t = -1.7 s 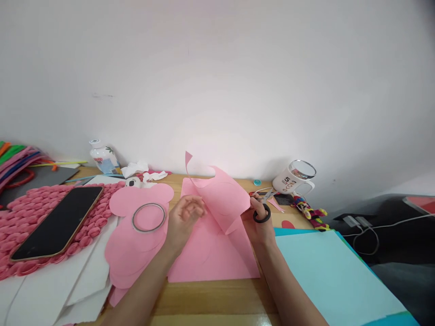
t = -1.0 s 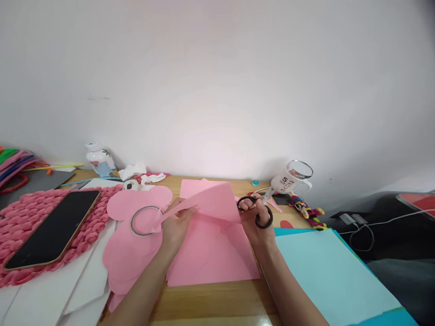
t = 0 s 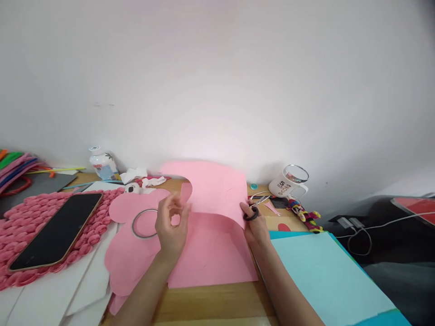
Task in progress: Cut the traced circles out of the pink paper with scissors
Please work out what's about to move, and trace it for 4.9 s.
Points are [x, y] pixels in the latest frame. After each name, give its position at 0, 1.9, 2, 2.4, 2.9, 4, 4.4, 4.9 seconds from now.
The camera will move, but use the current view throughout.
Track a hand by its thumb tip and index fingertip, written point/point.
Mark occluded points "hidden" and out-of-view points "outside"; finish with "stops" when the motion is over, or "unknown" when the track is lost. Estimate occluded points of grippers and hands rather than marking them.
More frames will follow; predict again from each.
pink paper sheet with traced circles: [213, 188] [178, 202] [177, 202] [179, 204] hidden [181, 208] stops
black-handled scissors: [252, 211] [216, 233] [216, 232] [217, 232] [218, 231] [222, 229] stops
left hand: [188, 207]/[182, 199] [202, 216]/[198, 213] [202, 216]/[199, 214] [207, 218]/[202, 212] unknown
right hand: [240, 203]/[245, 203] [205, 244]/[206, 234] [205, 241]/[208, 233] [203, 238]/[214, 230] [204, 232]/[212, 232] [208, 230]/[214, 228] [209, 229]/[217, 230] [209, 228]/[217, 231]

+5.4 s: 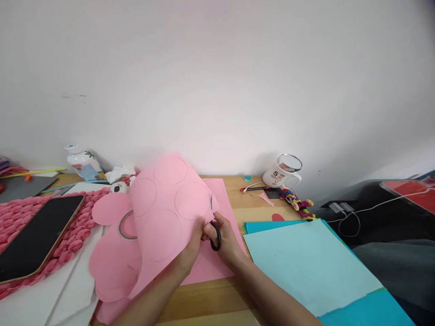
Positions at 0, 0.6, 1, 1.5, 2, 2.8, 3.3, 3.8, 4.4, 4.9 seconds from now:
pink paper sheet with traced circles: [169, 209] [169, 209] [170, 210] [170, 210] [170, 208] [173, 203] stops
left hand: [206, 217]/[211, 239] [206, 219]/[211, 226] [206, 219]/[212, 229] [206, 219]/[211, 239] [205, 219]/[208, 239] [202, 216]/[204, 221] [202, 216]/[204, 233] [202, 215]/[205, 233] [202, 216]/[207, 232] [201, 217]/[203, 218]
right hand: [200, 226]/[210, 229] [200, 226]/[209, 228] [202, 226]/[209, 228] [201, 225]/[208, 227] [200, 226]/[209, 229] [200, 224]/[205, 225] [201, 223]/[203, 226] [200, 225]/[206, 227] [201, 223]/[201, 224] [200, 225]/[201, 222]

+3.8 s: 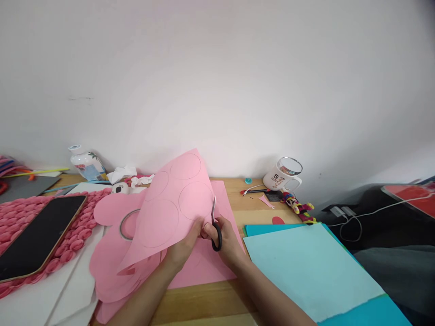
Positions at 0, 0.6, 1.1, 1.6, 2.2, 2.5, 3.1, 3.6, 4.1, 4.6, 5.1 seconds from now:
left hand: [203, 217]/[206, 235] [203, 218]/[208, 234] [202, 218]/[203, 220] [203, 220]/[206, 224] [203, 218]/[208, 233] [205, 220]/[209, 232] [202, 218]/[205, 225] [202, 218]/[202, 217] [203, 218]/[206, 227] [202, 218]/[204, 224] [201, 217]/[203, 225]

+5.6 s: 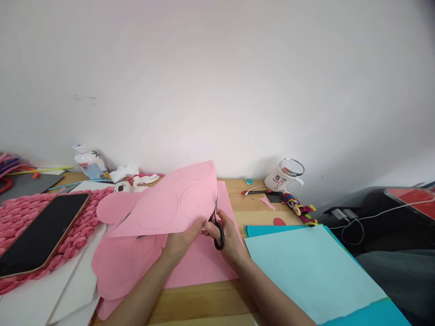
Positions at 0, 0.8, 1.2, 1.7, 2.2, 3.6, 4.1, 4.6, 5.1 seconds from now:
pink paper sheet with traced circles: [175, 199] [175, 197] [177, 195] [180, 194] [180, 194] [181, 191] stops
left hand: [202, 217]/[199, 210] [202, 217]/[201, 211] [199, 215]/[195, 208] [201, 216]/[196, 203] [201, 216]/[199, 204] [196, 211]/[194, 203] [198, 210]/[193, 221] [199, 214]/[195, 215] [198, 213]/[193, 217]

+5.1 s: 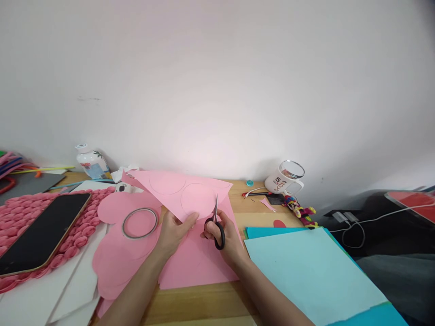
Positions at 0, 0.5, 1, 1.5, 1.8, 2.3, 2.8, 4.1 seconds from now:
left hand: [199, 213]/[193, 218] [198, 212]/[192, 215] [194, 209]/[188, 206] [198, 214]/[194, 217] [201, 217]/[198, 211] [202, 217]/[202, 214] [201, 215]/[199, 210] [198, 213]/[193, 210]
right hand: [206, 222]/[207, 213] [206, 222]/[208, 212] [205, 224]/[206, 213] [198, 229]/[203, 216] [201, 226]/[206, 216] [202, 224]/[206, 217] stops

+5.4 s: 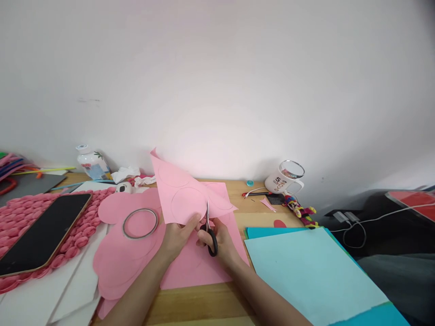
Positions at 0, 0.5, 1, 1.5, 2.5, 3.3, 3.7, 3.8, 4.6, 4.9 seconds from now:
pink paper sheet with traced circles: [186, 192] [188, 193] [188, 193] [189, 193] [194, 195] [192, 194] [194, 196] stops
left hand: [201, 215]/[198, 229] [202, 215]/[204, 229] [203, 215]/[200, 230] [202, 215]/[197, 229] [201, 214]/[196, 228] [197, 212]/[197, 220] [200, 216]/[200, 231] [201, 217]/[200, 230] [201, 218]/[203, 232] [202, 218]/[204, 232]
right hand: [194, 234]/[201, 221] [197, 231]/[202, 221] [198, 233]/[202, 223] [198, 233]/[202, 220] [198, 232]/[201, 223] [193, 238]/[198, 229] [195, 236]/[200, 233] [195, 237]/[202, 234] stops

